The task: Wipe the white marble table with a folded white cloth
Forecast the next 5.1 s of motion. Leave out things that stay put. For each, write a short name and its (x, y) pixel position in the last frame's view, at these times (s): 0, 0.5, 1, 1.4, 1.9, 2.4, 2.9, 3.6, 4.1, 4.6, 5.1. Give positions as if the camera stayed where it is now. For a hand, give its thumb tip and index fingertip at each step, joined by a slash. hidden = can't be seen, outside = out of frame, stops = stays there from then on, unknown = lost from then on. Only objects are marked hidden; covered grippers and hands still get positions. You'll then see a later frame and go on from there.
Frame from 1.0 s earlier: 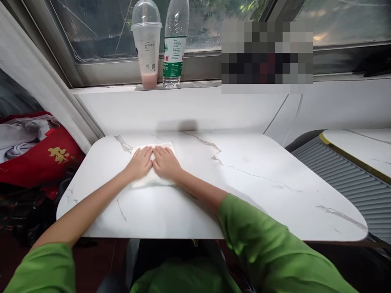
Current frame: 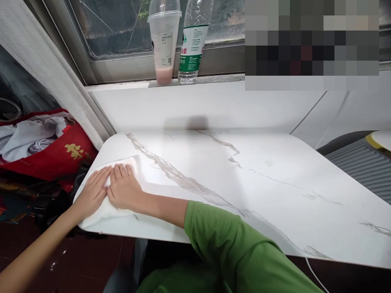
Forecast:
folded white cloth: (110, 194) (128, 148) (142, 177) (160, 182) (168, 149) (205, 213) (210, 158) (248, 187) (324, 195) (276, 148) (274, 186)
left hand: (107, 186)/(113, 169) (124, 145)/(128, 137) (139, 174)/(144, 160) (157, 174)/(162, 160) (166, 142)/(169, 135) (205, 203)/(204, 181) (211, 152)/(209, 140) (262, 182)/(253, 163) (330, 187)/(313, 166) (279, 143)/(272, 133) (284, 183)/(278, 165)
right hand: (108, 187)/(113, 168) (127, 144)/(128, 137) (143, 174)/(141, 160) (161, 175)/(158, 160) (171, 144)/(168, 136) (206, 202)/(197, 181) (214, 151)/(206, 142) (261, 180)/(247, 168) (329, 187)/(304, 166) (281, 141)/(273, 130) (282, 181)/(273, 164)

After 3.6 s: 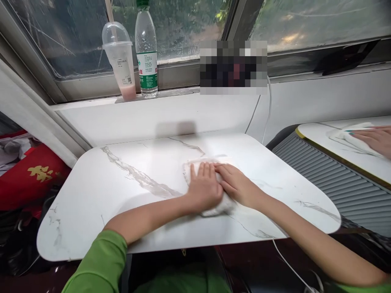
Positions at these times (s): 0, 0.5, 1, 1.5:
folded white cloth: (211, 187) (266, 185) (232, 149) (230, 183)
left hand: (219, 181)/(213, 165) (267, 178)/(256, 161) (232, 144)/(227, 136) (235, 180)/(231, 165)
right hand: (219, 179)/(209, 170) (269, 178)/(251, 162) (234, 143)/(228, 134) (235, 178)/(228, 164)

